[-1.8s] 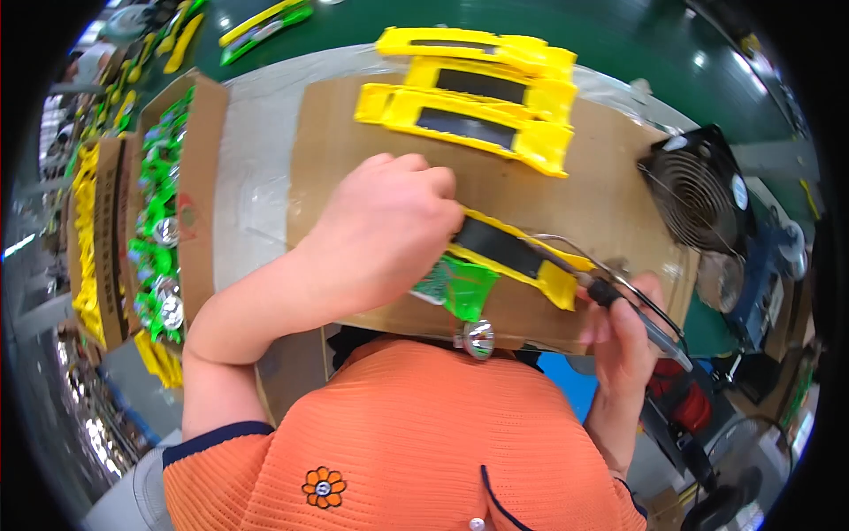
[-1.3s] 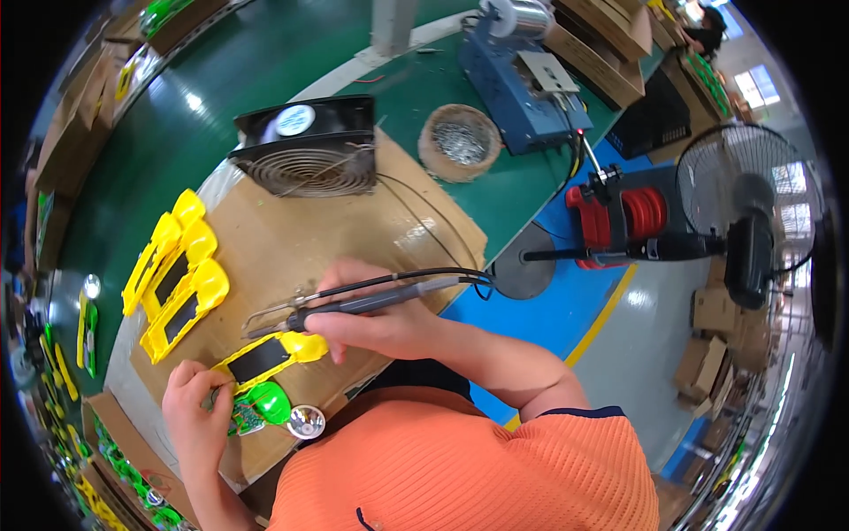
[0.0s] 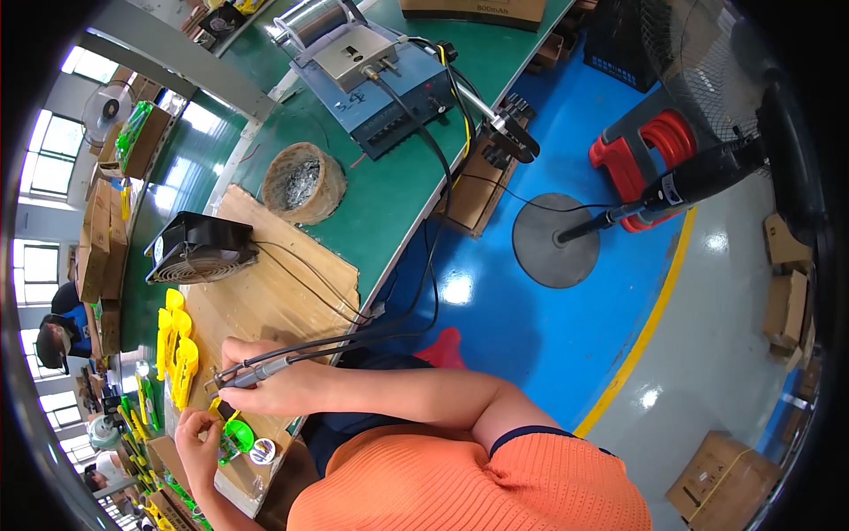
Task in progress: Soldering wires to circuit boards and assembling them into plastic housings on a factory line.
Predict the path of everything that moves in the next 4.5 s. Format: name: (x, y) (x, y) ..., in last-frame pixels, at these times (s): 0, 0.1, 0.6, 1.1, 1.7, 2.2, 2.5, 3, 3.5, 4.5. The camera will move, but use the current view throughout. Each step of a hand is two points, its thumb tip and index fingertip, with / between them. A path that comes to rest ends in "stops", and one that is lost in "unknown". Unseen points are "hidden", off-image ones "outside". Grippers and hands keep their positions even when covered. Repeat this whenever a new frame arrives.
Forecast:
soldering iron: (259, 372) (261, 371) (258, 364) (255, 357) (245, 384) (257, 369) (261, 369) (262, 368) (242, 368) (252, 339)
left hand: (215, 426)/(212, 424) (215, 425)/(212, 424) (217, 435)/(212, 434) (229, 447)/(222, 443) (240, 426)/(234, 425) (238, 407)/(239, 407) (235, 405)/(237, 405) (234, 403)/(235, 404) (233, 404)/(235, 406) (250, 438)/(221, 420)
right hand: (229, 394)/(239, 374) (229, 393)/(241, 375) (229, 403)/(236, 391) (258, 359)/(255, 345) (242, 385)/(250, 372) (253, 369)/(255, 352) (258, 371)/(261, 355) (260, 369)/(263, 355) (239, 369)/(242, 357) (250, 333)/(253, 333)

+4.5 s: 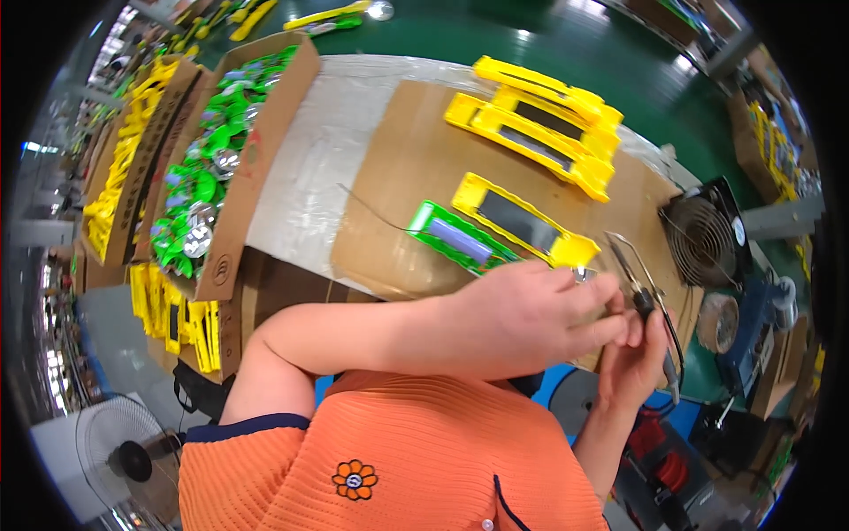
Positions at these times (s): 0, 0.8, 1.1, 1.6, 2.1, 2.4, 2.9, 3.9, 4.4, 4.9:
soldering iron: (645, 304) (593, 340) (578, 338) (570, 341) (646, 313) (656, 318) (652, 317) (651, 318) (652, 329) (639, 319)
yellow housing with dark panel: (520, 223) (520, 223) (520, 223) (520, 223) (520, 223) (535, 247) (554, 137) (525, 28) stops
green housing with circuit board and reflector: (471, 246) (508, 273) (508, 272) (509, 273) (512, 272) (500, 269) (539, 161) (515, 48) stops
yellow housing with dark panel: (539, 85) (539, 85) (539, 85) (539, 85) (539, 85) (539, 85) (537, 98) (533, 124) (512, 153) (505, 152)
yellow housing with dark panel: hidden hidden hidden hidden hidden hidden hidden (574, 123) (567, 134) (550, 129)
left hand: (571, 343)/(606, 317) (480, 276)/(493, 268) (476, 278)/(480, 270) (478, 280)/(479, 272) (492, 250)/(495, 239) (496, 217)/(500, 212) (492, 166)/(519, 106) (534, 148)/(547, 119) (536, 126)/(531, 126) (499, 113)/(523, 115)
right hand: (658, 313)/(657, 315) (604, 350)/(612, 339) (588, 346)/(600, 337) (575, 351)/(595, 340) (658, 324)/(657, 326) (658, 330)/(659, 339) (657, 322)/(656, 331) (660, 326)/(660, 331) (659, 339)/(660, 342) (638, 316)/(641, 321)

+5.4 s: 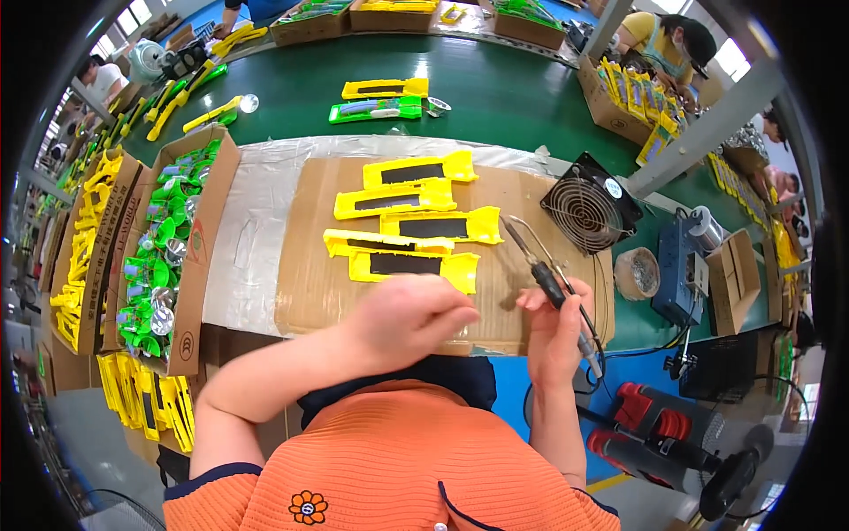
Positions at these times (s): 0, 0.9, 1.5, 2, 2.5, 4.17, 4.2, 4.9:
soldering iron: (547, 281) (485, 279) (487, 291) (491, 302) stops
black pedestal fan: (716, 471) (716, 471) (726, 466) (722, 470) (728, 463) (742, 432) (742, 435) (746, 425)
left hand: (470, 316)/(466, 313) (488, 294)/(499, 296) (488, 311)/(499, 308) (492, 324)/(505, 320) (491, 324)/(503, 320) (491, 334)/(504, 326) stops
right hand: (574, 298)/(559, 283) (605, 430)/(596, 421) (705, 431)/(694, 459) (700, 440)/(695, 462) (696, 444)/(704, 449) (694, 447)/(704, 445) (695, 454)/(703, 447) (696, 433)/(709, 425)

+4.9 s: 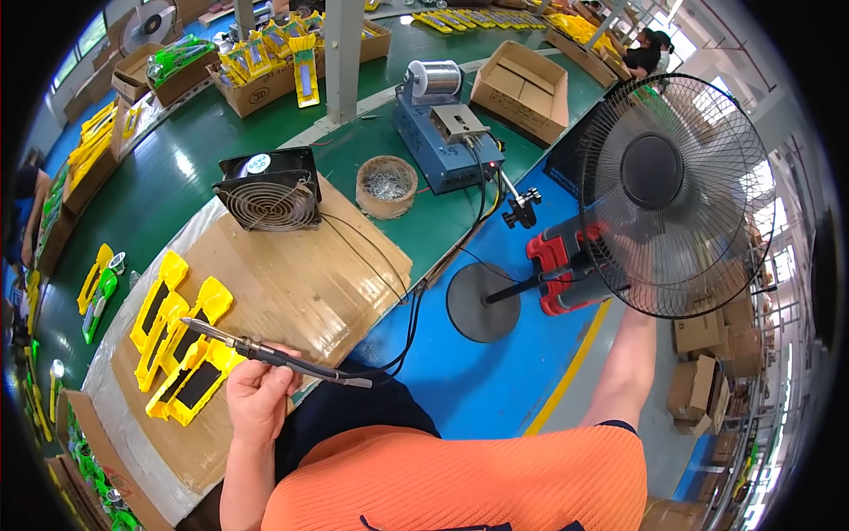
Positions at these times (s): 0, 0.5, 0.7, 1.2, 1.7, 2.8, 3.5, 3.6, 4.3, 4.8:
soldering iron: (263, 353) (260, 351) (258, 353) (262, 357) (265, 357) (283, 321) (312, 264) (301, 268) (270, 317) (273, 322)
yellow housing with dark panel: (199, 384) (199, 384) (199, 384) (199, 384) (199, 384) (199, 384) (244, 357) (239, 373) stops
black pedestal fan: (663, 186) (659, 187) (650, 189) (665, 195) (672, 197) (659, 211) stops
green housing with circuit board and reflector: hidden hidden hidden hidden hidden hidden hidden hidden (125, 525) (101, 501)
left hand: (286, 371)/(288, 356) (280, 369)/(284, 354) (276, 369)/(280, 357) (280, 374)/(287, 359) (279, 375)/(285, 359) (315, 359)/(318, 369) (239, 411)/(232, 406) (228, 427)/(223, 421) outside/(110, 523) unknown
right hand: (619, 236)/(626, 218) (623, 237)/(627, 215) (613, 252)/(622, 225) (621, 250)/(630, 226) (613, 255)/(626, 234) (350, 416)/(312, 335) (331, 265)/(313, 269) (315, 268)/(304, 271) (276, 325)/(274, 299) (284, 334)/(280, 308)

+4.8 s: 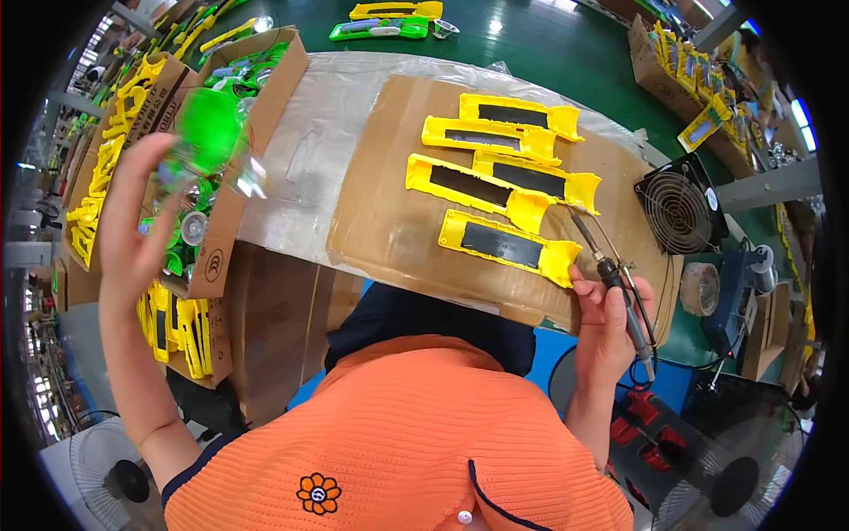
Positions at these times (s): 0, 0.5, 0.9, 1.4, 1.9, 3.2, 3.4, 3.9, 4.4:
soldering iron: (613, 276) (627, 280) (578, 309) (570, 299) (560, 298) (621, 301) (618, 297) (591, 280) (579, 279)
yellow housing with dark panel: (504, 246) (505, 219) (503, 216) (503, 216) (503, 216) (524, 228) (535, 233) (523, 249) (523, 251)
green housing with circuit board and reflector: (202, 139) (473, 252) (483, 260) (481, 259) (486, 262) (466, 273) stops
left hand: (168, 192)/(170, 137) (433, 253)/(469, 222) (464, 259)/(477, 243) (462, 258)/(465, 251) (464, 256)/(460, 251) (520, 276)/(528, 250) (527, 253)/(537, 238) (479, 228)/(483, 223) (478, 226)/(482, 228)
right hand: (613, 294)/(627, 277) (631, 297)/(644, 282) (584, 315)/(593, 309) (581, 302)/(586, 299) (569, 302)/(579, 296) (635, 307)/(629, 304) (630, 308)/(629, 302) (601, 281)/(604, 279) (587, 279)/(593, 276)

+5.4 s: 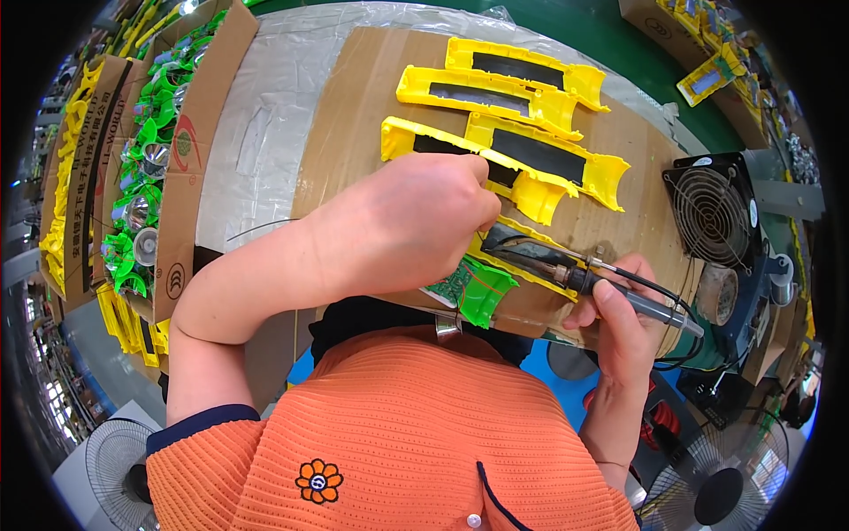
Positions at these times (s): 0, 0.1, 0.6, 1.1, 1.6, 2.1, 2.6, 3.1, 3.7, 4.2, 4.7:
soldering iron: (589, 284) (592, 281) (592, 291) (583, 286) (590, 287) (623, 299) (622, 306) (619, 313) (628, 313) (616, 315) (614, 320)
yellow housing with dark panel: (525, 255) (525, 251) (531, 259) (527, 256) (527, 257) (530, 256) (531, 256) (535, 256) (546, 264) (551, 267) (554, 268)
left hand: (469, 220)/(471, 224) (469, 218)/(470, 220) (464, 234)/(462, 229) (473, 225)/(469, 225) (475, 225)/(468, 225) (474, 228)/(465, 226) (458, 227)/(457, 224) (471, 282)/(478, 272) (514, 269)/(512, 263) (521, 271)/(511, 265) (533, 268)/(517, 266)
right hand: (599, 284)/(607, 281) (604, 281)/(611, 278) (601, 294)/(612, 290) (596, 286)/(603, 282) (601, 289)/(610, 285) (634, 306)/(638, 303) (636, 314)/(639, 310) (629, 321)/(633, 315) (639, 314)/(646, 310) (620, 322)/(635, 318) (622, 329)/(636, 322)

